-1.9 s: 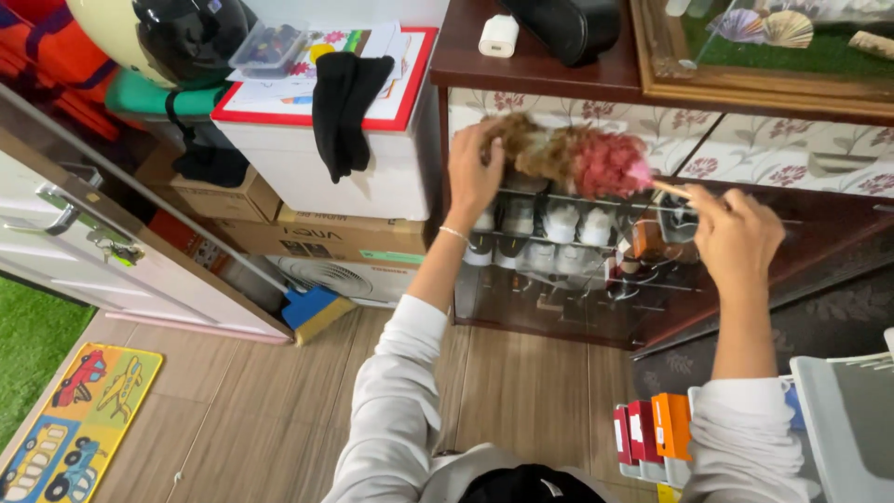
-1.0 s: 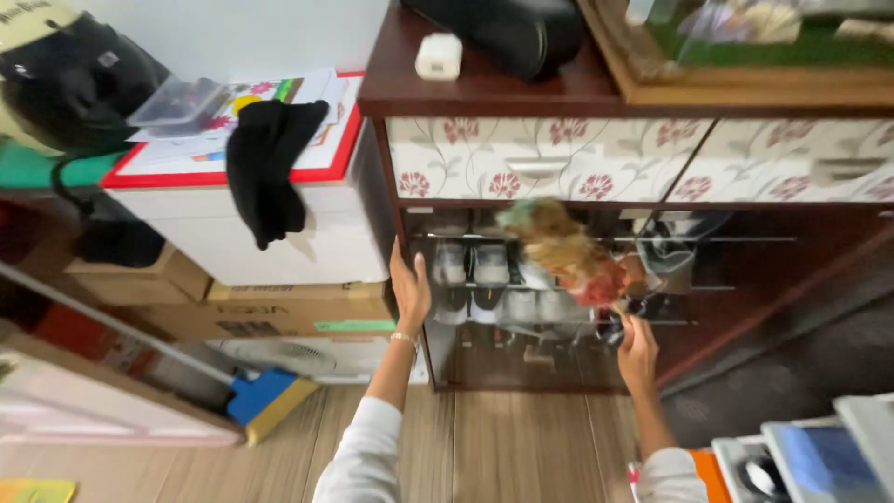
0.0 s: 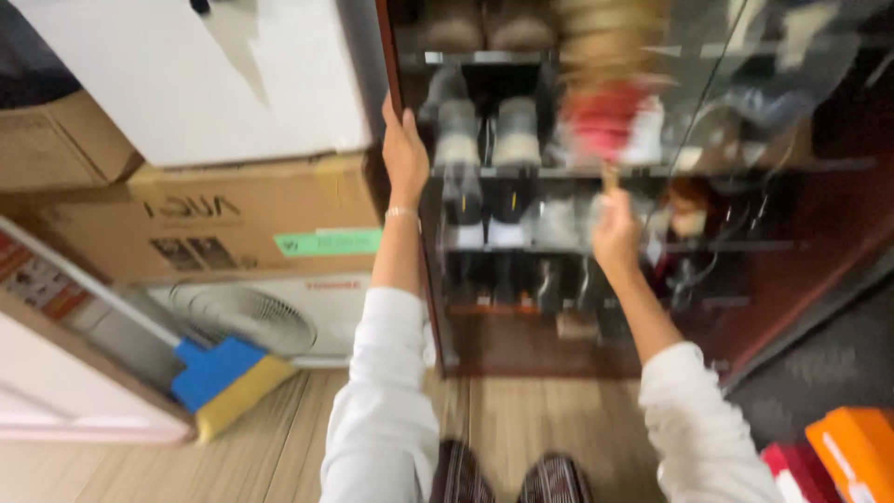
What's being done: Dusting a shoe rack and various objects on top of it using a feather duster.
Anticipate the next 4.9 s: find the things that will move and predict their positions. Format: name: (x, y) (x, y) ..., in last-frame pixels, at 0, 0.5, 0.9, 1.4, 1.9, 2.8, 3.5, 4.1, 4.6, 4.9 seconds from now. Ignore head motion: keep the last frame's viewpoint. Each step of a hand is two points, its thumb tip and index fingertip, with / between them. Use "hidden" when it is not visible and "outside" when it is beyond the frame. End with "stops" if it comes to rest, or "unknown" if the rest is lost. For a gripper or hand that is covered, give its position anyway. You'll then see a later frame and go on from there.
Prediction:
brown and pink feather duster: (609, 98) (478, 127) (491, 203) (526, 270) (542, 236) (522, 323) (518, 353) (537, 267) (551, 296) (711, 175)
left hand: (409, 113)/(391, 89) (409, 169)/(391, 146) (415, 205)/(402, 180) (413, 208)/(400, 193) (408, 215)/(397, 199) stops
right hand: (607, 205)/(605, 196) (567, 192)/(569, 185) (568, 265)/(567, 257) (590, 311)/(592, 308) (588, 294)/(586, 291) (602, 331)/(595, 328) (591, 355)/(582, 352) (615, 287)/(612, 287) (638, 298)/(632, 299) (731, 243)/(725, 246)

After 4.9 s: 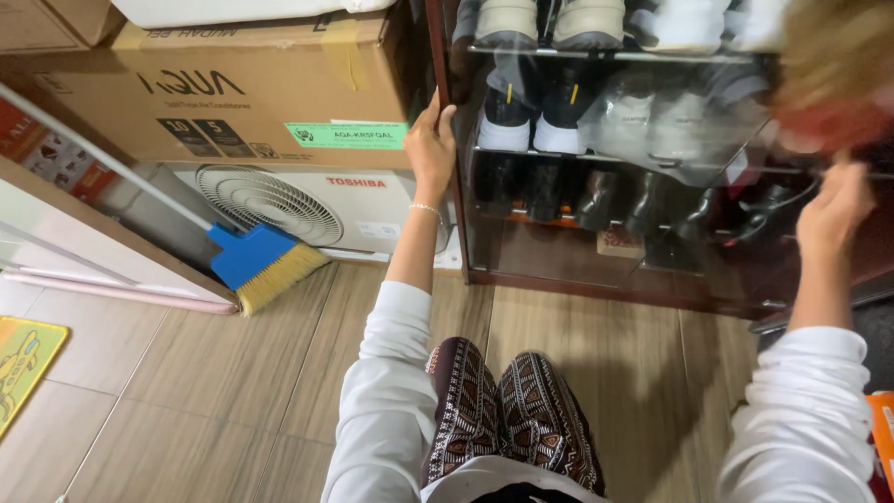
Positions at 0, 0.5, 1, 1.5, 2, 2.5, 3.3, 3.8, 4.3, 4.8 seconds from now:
brown and pink feather duster: (845, 84) (602, 283) outside outside outside outside outside (706, 291) (775, 78) (701, 261)
left hand: (449, 105)/(438, 83) (444, 106)/(432, 84) (444, 101)/(432, 80) (448, 99)/(437, 77) (461, 101)/(450, 81) (471, 98)/(450, 73) (551, 149)/(530, 68) stops
right hand: (838, 177)/(829, 179) (685, 298)/(679, 289) (806, 104)/(796, 104) (705, 81)/(687, 93) (790, 64)/(767, 80) (838, 85)/(814, 98) outside (668, 258)/(653, 254) (657, 163)/(672, 159) (597, 259)/(604, 255)

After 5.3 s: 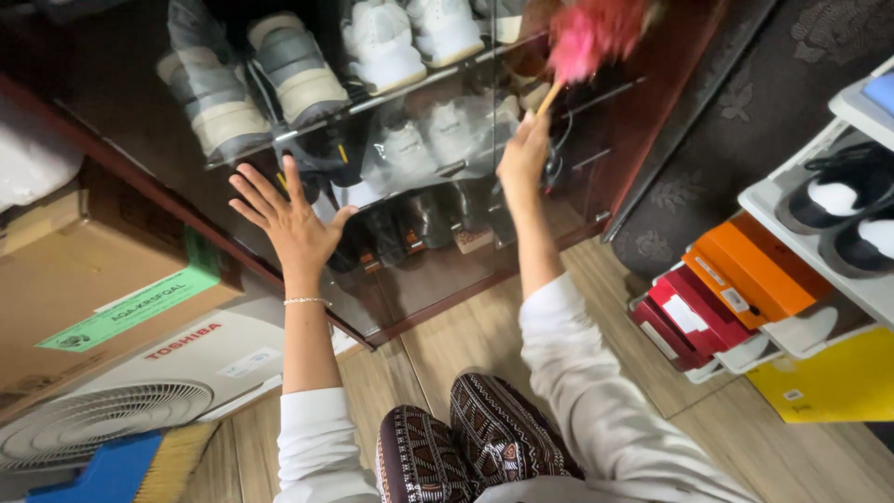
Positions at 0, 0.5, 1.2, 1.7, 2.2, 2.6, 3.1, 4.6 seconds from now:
brown and pink feather duster: (592, 34) (621, 129) (545, 232) (431, 120) (486, 271) (484, 108) (431, 99) (361, 189)
left hand: (356, 207)/(285, 156) (362, 208)/(280, 158) (359, 206)/(272, 160) (356, 204)/(268, 159) (354, 204)/(277, 157) (345, 203)/(270, 153) (311, 228)/(282, 185) (227, 238)/(192, 222)
right hand: (529, 116)/(528, 114) (553, 183)/(548, 183) (506, 231)/(502, 237) (408, 199)/(408, 202) (442, 271)/(440, 272) (431, 195)/(424, 207) (437, 182)/(435, 180) (438, 212)/(435, 209)

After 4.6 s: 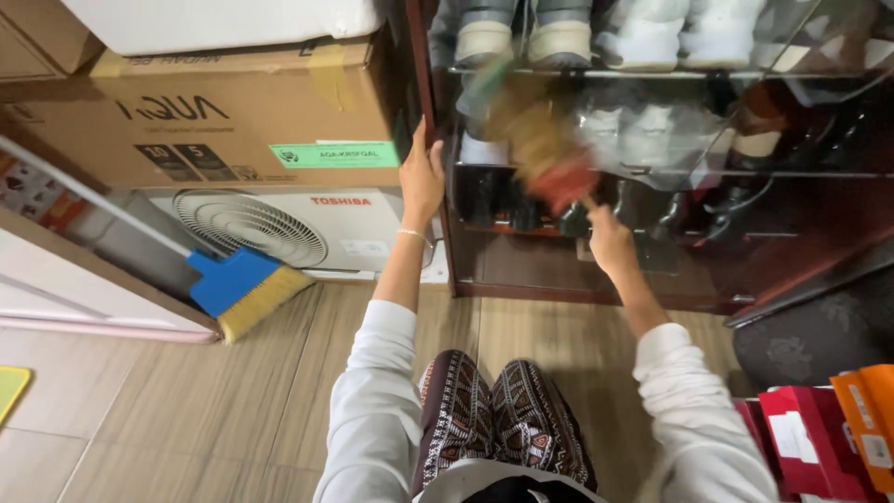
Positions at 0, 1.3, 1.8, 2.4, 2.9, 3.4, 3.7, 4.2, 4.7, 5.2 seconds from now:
brown and pink feather duster: (548, 156) (624, 151) (770, 279) outside outside outside outside outside outside outside
left hand: (434, 141)/(418, 114) (439, 155)/(410, 131) (435, 144)/(416, 123) (430, 154)/(407, 141) (629, 228)/(598, 211) (865, 309)/(885, 277) outside outside outside outside
right hand: (605, 211)/(604, 208) (664, 206)/(661, 208) (711, 366)/(710, 354) outside outside outside outside outside outside outside

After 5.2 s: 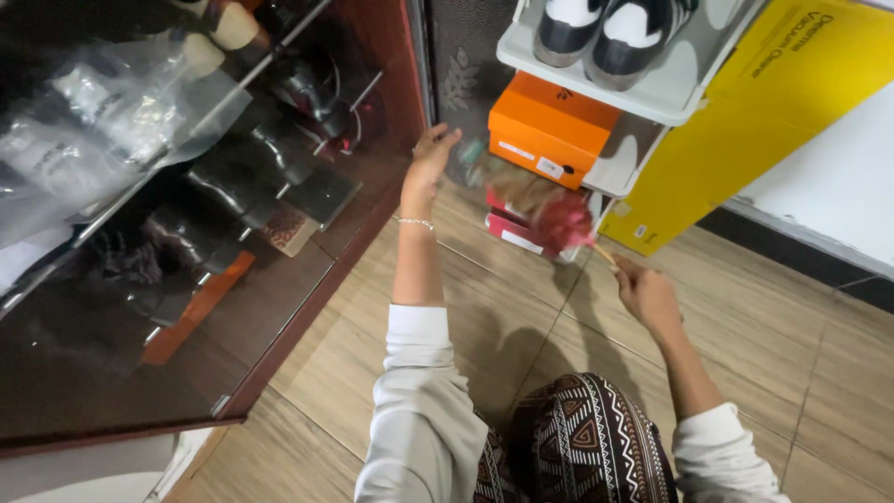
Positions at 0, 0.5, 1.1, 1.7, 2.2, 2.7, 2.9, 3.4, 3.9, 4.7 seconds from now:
brown and pink feather duster: (548, 212) (606, 211) (563, 257) (597, 235) (498, 318) (582, 256) (572, 215) (509, 352) (637, 147) (545, 184)
left hand: (459, 131)/(445, 125) (447, 136)/(445, 130) (439, 131)/(436, 125) (443, 136)/(439, 129) (441, 133)/(438, 128) (454, 129)/(452, 120) (455, 128)/(451, 119) (428, 120)/(426, 111) (415, 98)/(415, 81) (412, 97)/(414, 79)
right hand: (626, 266)/(624, 251) (634, 248)/(633, 247) (619, 308)/(615, 289) (612, 272)/(612, 267) (564, 338)/(577, 338) (578, 321)/(572, 335) (549, 248)/(542, 259) (558, 340)/(554, 339) (655, 257)/(655, 237) (663, 249)/(651, 226)

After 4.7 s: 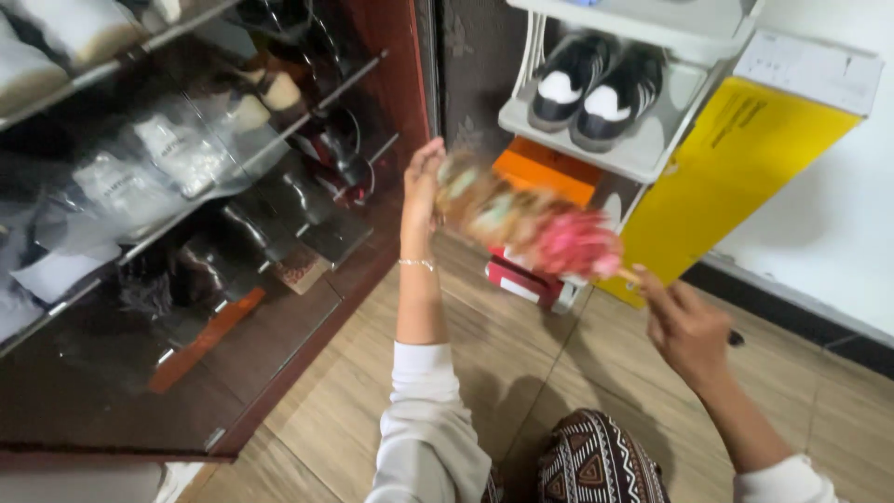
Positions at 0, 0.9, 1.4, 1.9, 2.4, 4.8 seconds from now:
brown and pink feather duster: (553, 233) (663, 140) (644, 125) (466, 312) (627, 98) (667, 32)
left hand: (438, 155)/(440, 140) (462, 164)/(465, 151) (447, 163)/(451, 148) (375, 175)/(379, 161) (374, 170)/(371, 160) outside
right hand: (662, 296)/(649, 273) (674, 213)/(692, 196) (636, 199)/(644, 167) (547, 394)/(547, 365) (709, 235)/(709, 192) (820, 144)/(803, 107)

